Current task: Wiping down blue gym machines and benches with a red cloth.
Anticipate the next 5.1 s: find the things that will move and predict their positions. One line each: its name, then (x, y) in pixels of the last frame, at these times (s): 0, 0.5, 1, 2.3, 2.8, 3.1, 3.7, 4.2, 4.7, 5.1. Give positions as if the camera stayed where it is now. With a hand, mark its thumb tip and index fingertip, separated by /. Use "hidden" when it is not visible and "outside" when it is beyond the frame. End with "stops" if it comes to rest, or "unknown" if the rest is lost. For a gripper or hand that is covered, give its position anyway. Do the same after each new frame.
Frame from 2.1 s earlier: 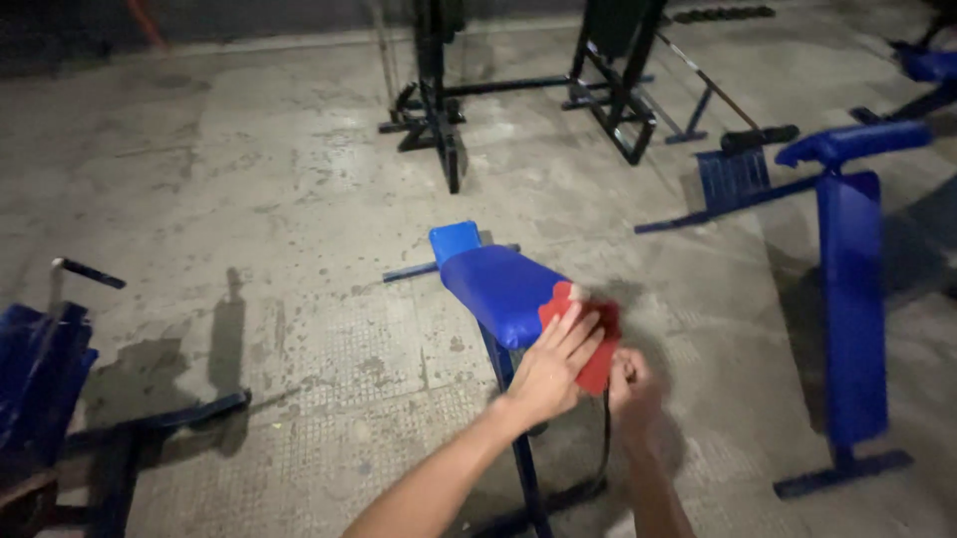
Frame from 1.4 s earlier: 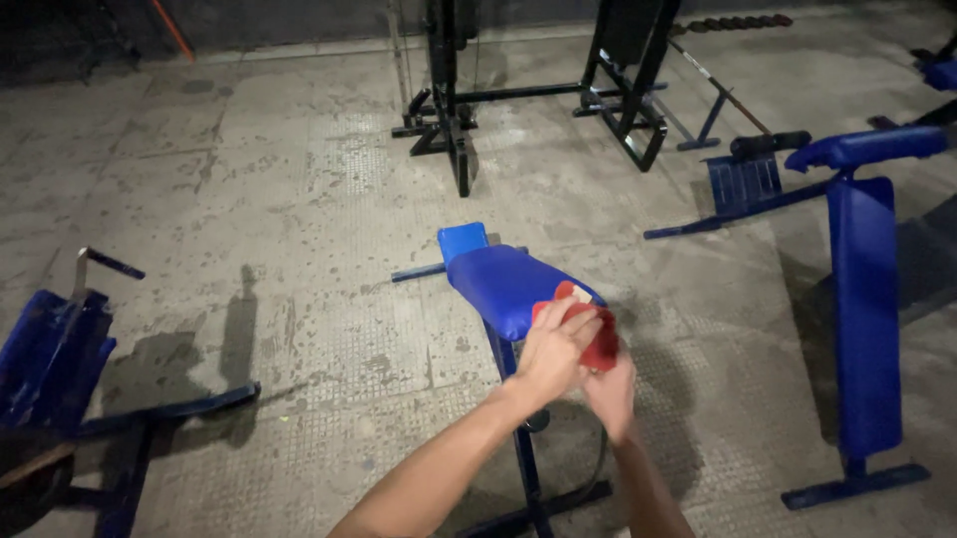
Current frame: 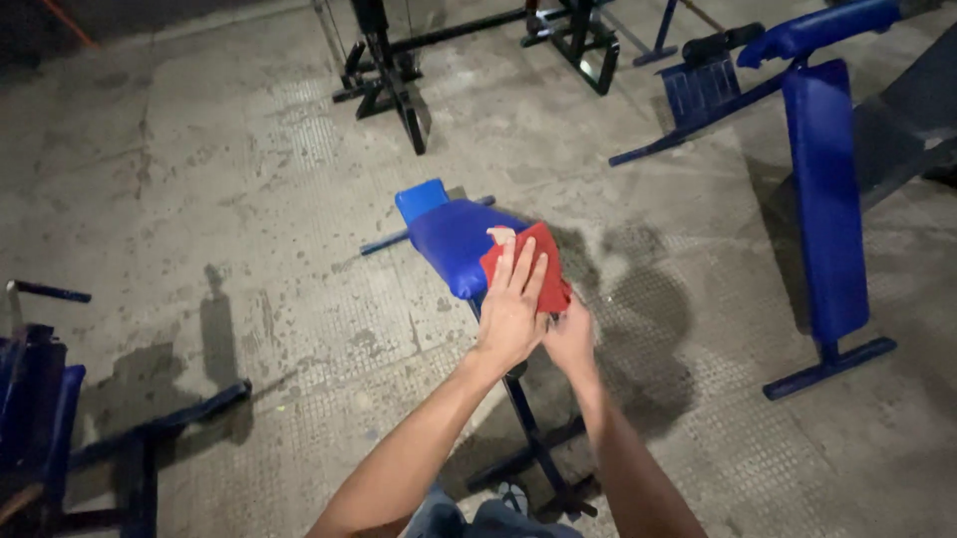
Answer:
red cloth: (531, 269) (533, 265) (536, 273) (540, 304) (509, 292) (509, 271) (490, 255) (526, 249) (505, 305) (509, 284)
left hand: (539, 315)/(540, 259) (540, 301)/(533, 248) (552, 315)/(547, 261) (552, 340)/(557, 303) (514, 328)/(510, 277) (508, 276)/(500, 237) (496, 280)/(485, 241) (520, 269)/(520, 239) (500, 342)/(508, 308) (505, 322)/(513, 278)
right hand: (538, 307)/(549, 286) (549, 308)/(555, 279) (548, 301)/(548, 301) (533, 338)/(536, 331) (545, 309)/(548, 288) (542, 303)/(554, 281) (539, 307)/(549, 294) (539, 310)/(546, 296) (541, 318)/(548, 293) (541, 324)/(544, 309)

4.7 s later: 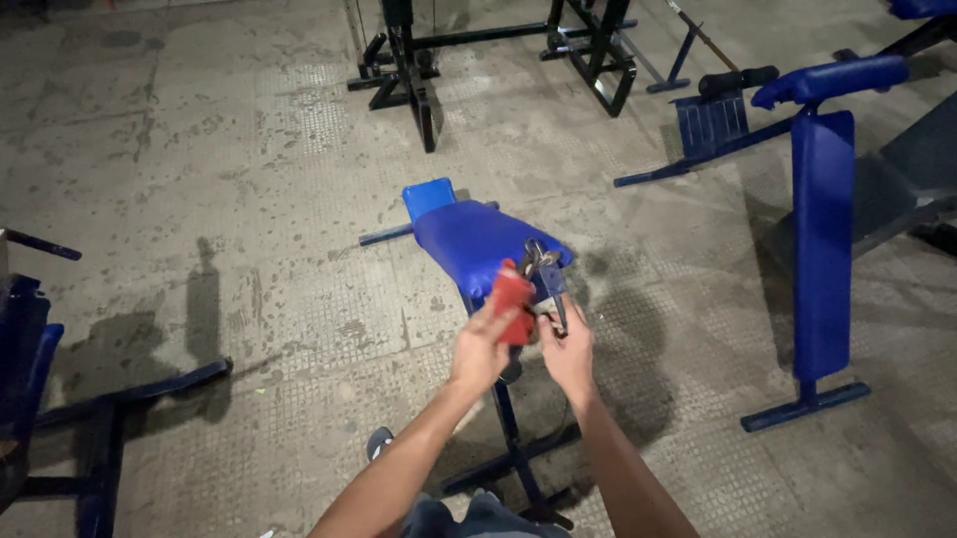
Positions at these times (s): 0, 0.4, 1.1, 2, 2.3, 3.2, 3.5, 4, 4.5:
red cloth: (511, 302) (517, 281) (522, 289) (493, 266) (486, 266) (492, 276) (515, 283) (549, 273) (528, 254)
left hand: (503, 338)/(514, 305) (510, 319)/(523, 276) (521, 331)/(533, 301) (492, 315)/(497, 255) (487, 312)/(495, 260) (467, 309)/(501, 278) (488, 304)/(523, 282) (510, 282)/(543, 269) (494, 263)/(531, 252)
right hand: (546, 318)/(556, 293) (545, 323)/(549, 309) (552, 326)/(551, 322) (532, 293)/(571, 261) (470, 308)/(486, 277) (437, 318)/(485, 291) (448, 313)/(498, 300) (483, 309)/(533, 293) (470, 266)/(514, 262)

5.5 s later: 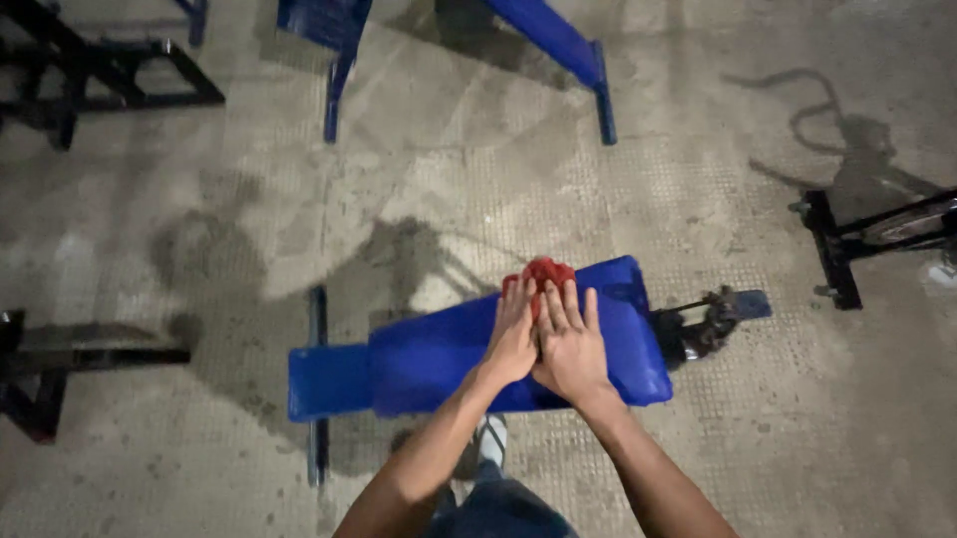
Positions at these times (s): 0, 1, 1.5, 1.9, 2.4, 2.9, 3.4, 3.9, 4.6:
red cloth: (541, 284) (477, 302) (448, 304) (461, 328) (459, 319) (472, 338) (484, 359) (479, 360) (478, 333)
left hand: (539, 316)/(531, 271) (498, 331)/(470, 306) (462, 328)/(448, 315) (489, 352)/(472, 338) (475, 329)/(460, 321) (492, 339)/(474, 344) (502, 360)/(482, 358) (495, 363)/(477, 365) (517, 347)/(503, 336)
right hand: (538, 348)/(545, 290) (498, 351)/(485, 305) (460, 346)/(443, 304) (487, 361)/(461, 327) (483, 347)/(463, 322) (504, 355)/(472, 335) (529, 368)/(494, 355) (515, 368)/(478, 355) (508, 365)/(478, 331)

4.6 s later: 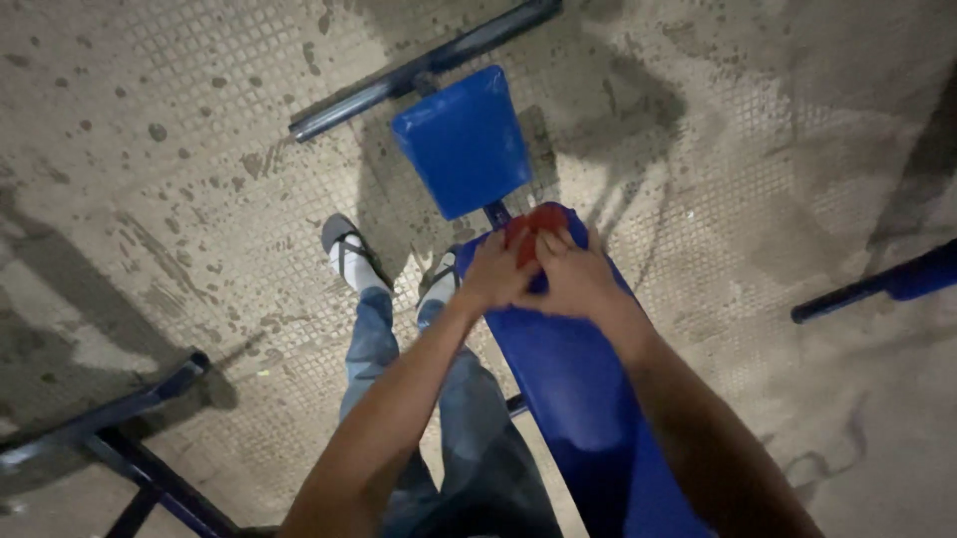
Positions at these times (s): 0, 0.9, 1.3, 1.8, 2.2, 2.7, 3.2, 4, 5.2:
red cloth: (537, 233) (567, 205) (611, 329) (651, 254) (621, 247) (539, 206) (552, 182) (580, 151) (556, 107)
left hand: (537, 295)/(538, 261) (562, 242)/(566, 215) (633, 392)/(606, 328) (653, 291)/(652, 244) (582, 299)/(601, 243) (499, 236)/(552, 206) (514, 167)/(546, 160) (577, 122)/(609, 136) (532, 95)/(565, 106)
right hand: (518, 308)/(543, 235) (556, 268)/(570, 206) (636, 432)/(632, 351) (660, 298)/(655, 285) (591, 312)/(631, 269) (477, 264)/(534, 259) (479, 175)/(522, 219) (529, 142)/(538, 178) (540, 92)/(542, 136)

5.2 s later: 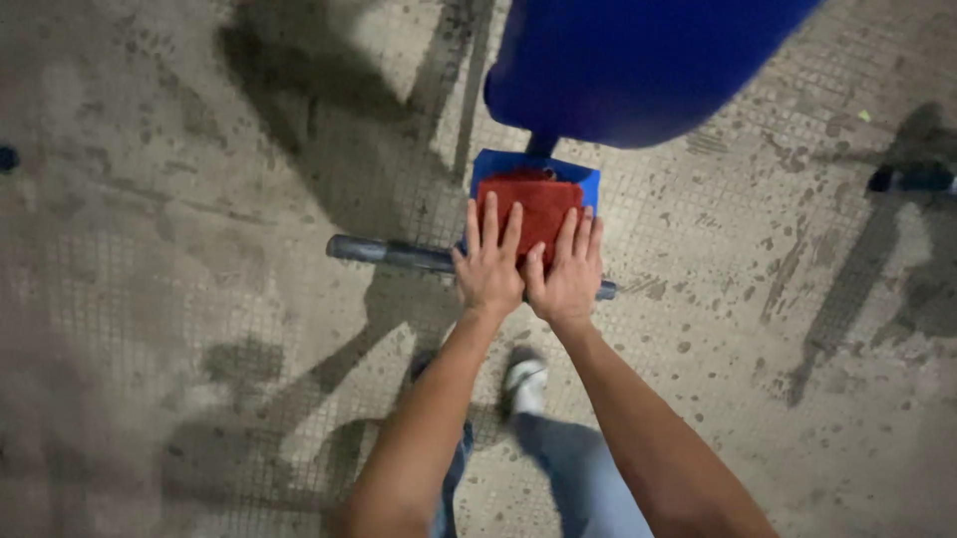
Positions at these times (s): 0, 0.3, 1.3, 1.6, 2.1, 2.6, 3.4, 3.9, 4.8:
red cloth: (528, 212) (530, 220) (573, 250) (575, 238) (590, 232) (591, 227) (579, 210) (612, 158) (629, 156)
left hand: (533, 245)/(516, 200) (539, 253)/(517, 210) (568, 274)/(569, 232) (577, 270)/(579, 233) (593, 264)/(592, 227) (594, 268)/(587, 229) (580, 252)/(572, 205) (612, 153)/(592, 134) (628, 151)/(589, 139)
right hand: (534, 246)/(574, 208) (536, 252)/(576, 218) (564, 267)/(610, 245) (578, 274)/(622, 248) (591, 279)/(630, 253) (595, 283)/(620, 253) (585, 266)/(604, 230) (579, 206)/(611, 168) (579, 223)/(608, 183)

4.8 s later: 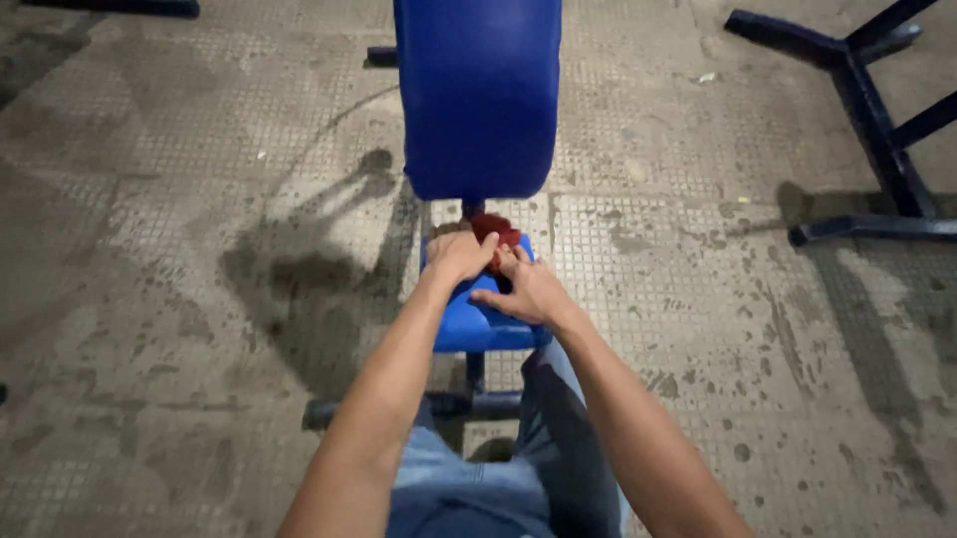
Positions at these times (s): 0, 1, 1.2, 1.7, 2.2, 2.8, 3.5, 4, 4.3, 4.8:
red cloth: (495, 239) (454, 285) (459, 335) (473, 305) (528, 337) (557, 290) (536, 234) (526, 237) (510, 289) (486, 233)
left hand: (495, 238)/(470, 245) (453, 298)/(429, 272) (468, 360)/(436, 320) (475, 327)/(449, 290) (525, 364)/(507, 313) (560, 295)/(543, 262) (529, 247)/(516, 218) (519, 244)/(506, 228) (516, 324)/(490, 284) (484, 245)/(469, 229)
right hand: (474, 299)/(489, 264) (460, 362)/(471, 287) (471, 426)/(477, 344) (470, 391)/(485, 315) (496, 446)/(527, 370) (531, 361)/(553, 295) (500, 301)/(528, 246) (496, 290)/(516, 251) (503, 381)/(527, 301) (473, 300)/(501, 235)

